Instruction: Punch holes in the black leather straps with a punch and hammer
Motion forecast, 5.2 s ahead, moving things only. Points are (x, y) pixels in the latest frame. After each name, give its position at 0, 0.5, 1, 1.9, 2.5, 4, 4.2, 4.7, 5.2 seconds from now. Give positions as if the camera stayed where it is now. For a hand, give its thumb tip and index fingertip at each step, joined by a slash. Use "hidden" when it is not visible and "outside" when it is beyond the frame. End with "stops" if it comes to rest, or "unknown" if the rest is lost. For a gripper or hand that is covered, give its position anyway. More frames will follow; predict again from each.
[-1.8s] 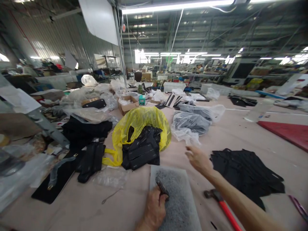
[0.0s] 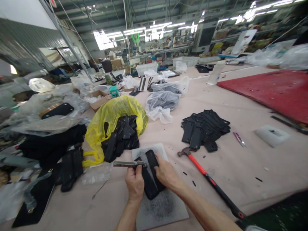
metal hole punch: (129, 164) (141, 164) (140, 165) (146, 157) (146, 157) (151, 160) (153, 161) stops
red and black claw hammer: (208, 177) (208, 177) (208, 177) (208, 177) (208, 177) (208, 177) (204, 173) (204, 169) (219, 152)
black leather strap: (155, 169) (167, 168) (172, 172) (157, 179) (157, 180) (158, 184) stops
left hand: (139, 165)/(139, 164) (146, 170)/(147, 168) (146, 171)/(148, 169) (151, 161)/(153, 160) (152, 161)/(154, 160) (154, 163)/(155, 161) (153, 164)/(155, 162) (153, 165)/(155, 164) (153, 164)/(155, 165)
right hand: (157, 167)/(155, 156) (170, 167)/(168, 154) (175, 171)/(174, 154) (157, 189)/(157, 174) (161, 202)/(158, 178) (168, 194)/(163, 178) (199, 175)/(198, 169) (196, 158)/(197, 166) (196, 159)/(199, 166)

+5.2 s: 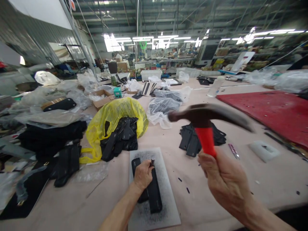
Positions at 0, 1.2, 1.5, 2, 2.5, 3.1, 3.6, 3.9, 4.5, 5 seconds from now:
metal hole punch: (152, 163) (149, 164) (134, 156) (139, 163) (144, 165) (145, 166) (150, 167) (152, 168) (154, 168) (155, 168)
red and black claw hammer: (214, 160) (200, 177) (200, 177) (200, 177) (200, 177) (200, 177) (200, 177) (198, 174) (206, 157) (200, 175)
black leather strap: (154, 189) (153, 185) (152, 184) (151, 165) (150, 161) stops
left hand: (150, 168)/(152, 168) (151, 167)/(153, 165) (142, 159)/(143, 159) (146, 168)/(148, 167) (149, 170)/(152, 168) (151, 170)/(152, 168) (152, 171)/(154, 169) (152, 172)/(155, 169) (151, 173)/(154, 173) (151, 173)/(153, 173)
right hand: (194, 163)/(195, 171) (154, 203)/(153, 177) (153, 208)/(152, 179) (152, 187)/(150, 161) (159, 177)/(153, 163) (159, 177)/(153, 162) (159, 176)/(154, 162) (190, 173)/(190, 167) (199, 159)/(198, 166) (193, 172)/(197, 179)

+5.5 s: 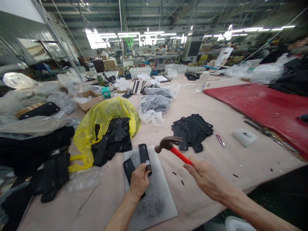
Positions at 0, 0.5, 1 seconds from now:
metal hole punch: (148, 166) (145, 166) (128, 162)
red and black claw hammer: (195, 167) (193, 175) (193, 175)
left hand: (147, 171)/(150, 170) (147, 170)/(149, 166) (137, 163)/(137, 162)
right hand: (185, 165)/(190, 172) (165, 168)/(161, 158) (154, 175)/(148, 162)

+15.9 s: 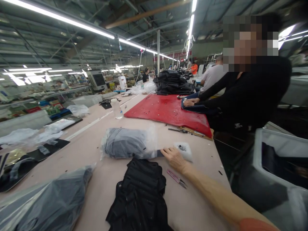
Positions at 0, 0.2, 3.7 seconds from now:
dark leather strap: (154, 154) (161, 160) hidden
right hand: (166, 155)/(161, 152) (171, 166)/(167, 163) unknown

